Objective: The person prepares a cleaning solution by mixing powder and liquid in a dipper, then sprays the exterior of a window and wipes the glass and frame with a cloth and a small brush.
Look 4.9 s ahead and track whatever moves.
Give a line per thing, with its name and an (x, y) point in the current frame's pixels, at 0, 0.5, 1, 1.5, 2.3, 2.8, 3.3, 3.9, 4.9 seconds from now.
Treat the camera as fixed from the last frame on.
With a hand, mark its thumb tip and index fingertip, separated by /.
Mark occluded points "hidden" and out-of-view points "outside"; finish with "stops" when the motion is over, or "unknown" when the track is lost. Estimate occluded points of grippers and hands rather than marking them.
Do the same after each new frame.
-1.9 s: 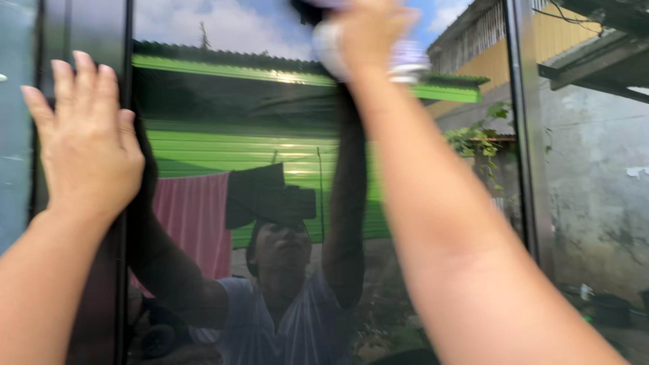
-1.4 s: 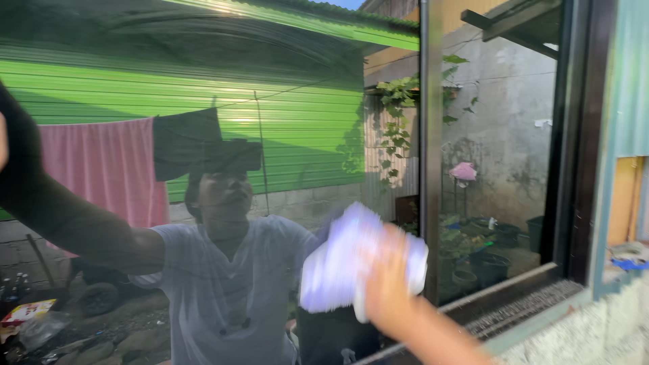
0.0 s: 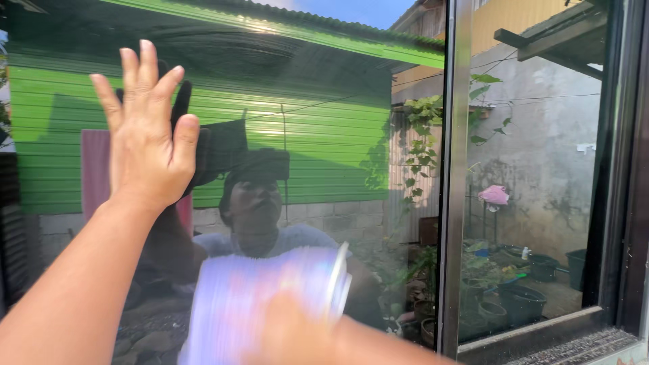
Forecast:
purple cloth: (262, 302) (352, 57) (178, 173) outside outside (256, 350) (408, 102) (410, 115) (385, 154)
dark-framed sliding window panel: (228, 172) (228, 172) (228, 172) (228, 172) (228, 172) (228, 172) (195, 215) (200, 190) (233, 242)
left hand: (192, 115)/(180, 72) outside outside outside (30, 157)/outside (152, 189)/(133, 148) (225, 206)/(221, 165) (260, 210)/(260, 169) (260, 196)/(253, 163)
right hand: (265, 293)/(250, 285) (325, 65)/(319, 20) (217, 147)/(180, 115) outside outside (268, 361)/(233, 347) (390, 100)/(385, 82) (432, 117)/(407, 82) (384, 162)/(362, 132)

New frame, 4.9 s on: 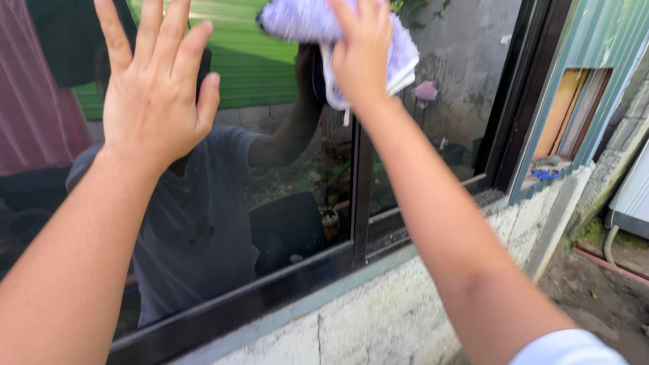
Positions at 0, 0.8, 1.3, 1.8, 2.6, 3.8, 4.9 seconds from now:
purple cloth: (345, 41) (301, 266) (291, 275) (348, 255) (360, 153) (374, 153) (434, 346)
dark-framed sliding window panel: (188, 132) (151, 185) stops
left hand: (212, 79)/(197, 38) (221, 119)/(219, 84) (227, 127)/(228, 95) (229, 131)/(229, 97) (234, 137)/(237, 104) (244, 133)/(248, 102) (300, 292)/(301, 226)
right hand: (342, 52)/(320, 10) (303, 279)/(276, 260) (286, 289)/(258, 271) (356, 266)/(336, 248) (366, 186)/(346, 154) (381, 180)/(367, 151) (447, 354)/(434, 337)

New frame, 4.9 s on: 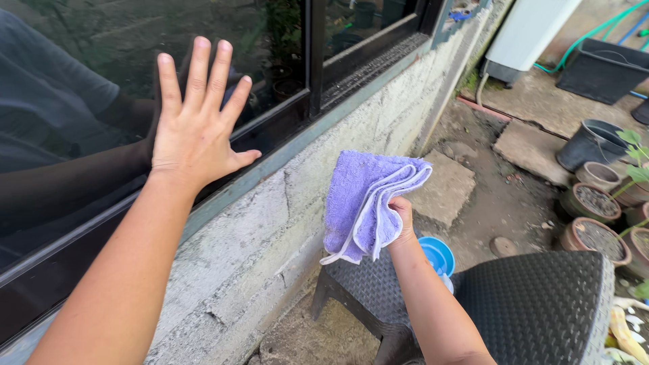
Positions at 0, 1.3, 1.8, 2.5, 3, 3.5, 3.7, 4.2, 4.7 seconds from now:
purple cloth: (369, 203) (367, 268) (349, 269) (375, 264) stops
red toothbrush: hidden (404, 269) (404, 269) (390, 274) (406, 256) (394, 245) (359, 208) (260, 164) (0, 262)
left hand: (259, 157)/(250, 81) (357, 264)/(342, 242) (351, 256)/(340, 257) (355, 275)/(351, 271) (364, 268)/(362, 266) (355, 253)/(352, 248) (334, 226)/(331, 219) (151, 213)/(142, 196) outside
right hand: (387, 199)/(377, 189) (377, 261)/(375, 253) (403, 263)/(401, 260) (380, 291)/(389, 290) (396, 266)/(401, 259) (394, 250)/(388, 246) (363, 218)/(356, 214) (284, 168)/(278, 158) (120, 225)/(106, 218)

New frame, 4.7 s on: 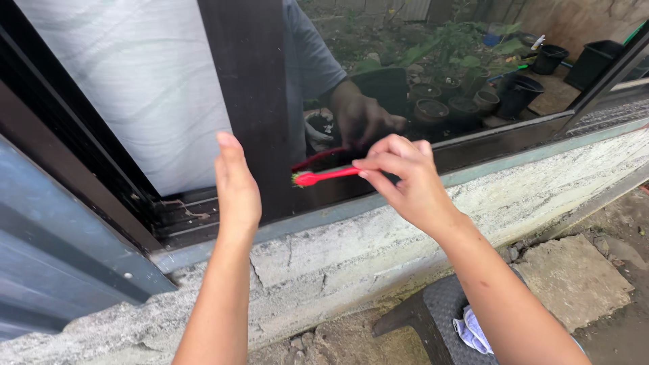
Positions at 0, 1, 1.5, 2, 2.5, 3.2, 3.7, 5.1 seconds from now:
red toothbrush: (340, 172) (356, 161) (338, 146) (350, 167) (385, 161) (337, 170) (341, 174) (343, 182)
dark-framed sliding window panel: (406, 81) (433, 41) (480, 12) (481, 15) (441, 48) (424, 57) (427, 56) (430, 75)
left hand: (221, 133)/(244, 151) (234, 147)/(270, 139) outside/(262, 47) (218, 25)/(234, 88) (213, 43)/(222, 99) (201, 49)/(210, 105) (202, 51)/(212, 108) (207, 62)/(218, 111)
right hand: (367, 174)/(363, 166) (372, 158)/(371, 147) (342, 176)/(337, 164) (351, 178)/(350, 170) (385, 166)/(390, 158) (350, 176)/(353, 167) (348, 189)/(349, 185) (360, 186)/(358, 179)

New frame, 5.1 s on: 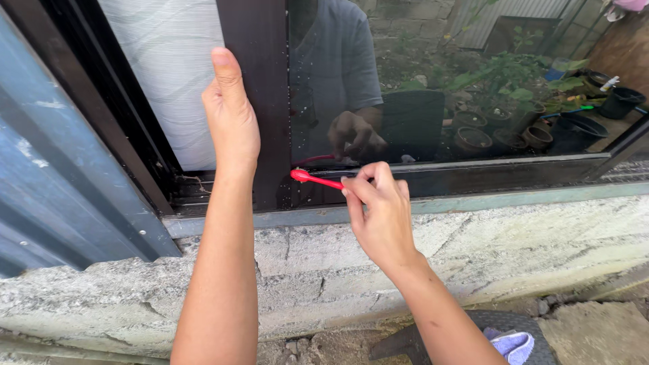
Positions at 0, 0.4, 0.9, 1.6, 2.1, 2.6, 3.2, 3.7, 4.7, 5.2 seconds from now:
red toothbrush: (327, 181) (378, 170) (422, 168) (373, 172) (405, 174) (443, 172) (400, 172) (413, 171) (489, 165) (536, 163)
left hand: (220, 58)/(229, 102) (208, 58)/(225, 102) (206, 54)/(227, 100) (208, 54)/(221, 101) (212, 55)/(224, 104) (218, 52)/(228, 98) (278, 94)/(271, 87) (368, 178)/(371, 166) (358, 177)/(370, 168) (363, 177)/(373, 169)
right hand: (352, 189)/(351, 182) (389, 174)/(390, 168) (428, 173)/(428, 167) (404, 178)/(407, 173) (424, 182)/(427, 178) (453, 183)/(457, 178) (424, 182)/(427, 178) (434, 179)/(439, 174) (494, 171)/(501, 174) (535, 166)/(542, 172)

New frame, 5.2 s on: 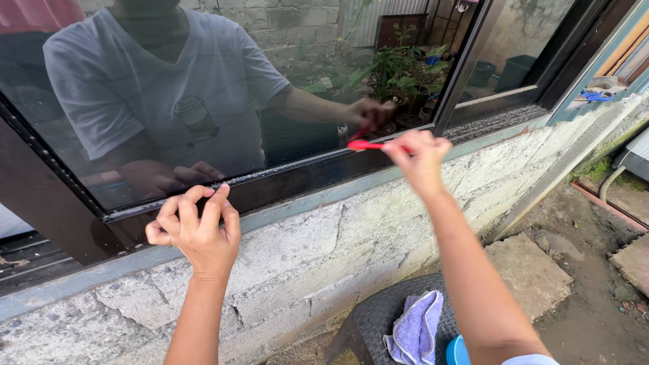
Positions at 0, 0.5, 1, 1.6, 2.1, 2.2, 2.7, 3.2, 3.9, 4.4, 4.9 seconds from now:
red toothbrush: (379, 147) (382, 149) (288, 175) (372, 154) (420, 147) (403, 150) (449, 143) (442, 143) (436, 136) (420, 118) (408, 149)
left hand: (221, 201)/(227, 190) (97, 192)/(2, 205) (72, 174)/outside (278, 191)/(266, 167) (344, 192)/(343, 168) (346, 190)/(345, 167) (348, 187)/(348, 169) (345, 186)/(345, 174) (367, 179)/(367, 165) (365, 184)/(365, 174) (367, 186)/(368, 178)
right hand: (379, 150)/(387, 153) (381, 152)/(387, 154) (290, 175)/(297, 175) (372, 155)/(376, 156) (419, 150)/(422, 151) (405, 154)/(409, 156) (451, 146)/(455, 150) (448, 149)/(451, 152) (441, 148)/(442, 143) (423, 144)/(423, 136) (418, 161)/(416, 158)

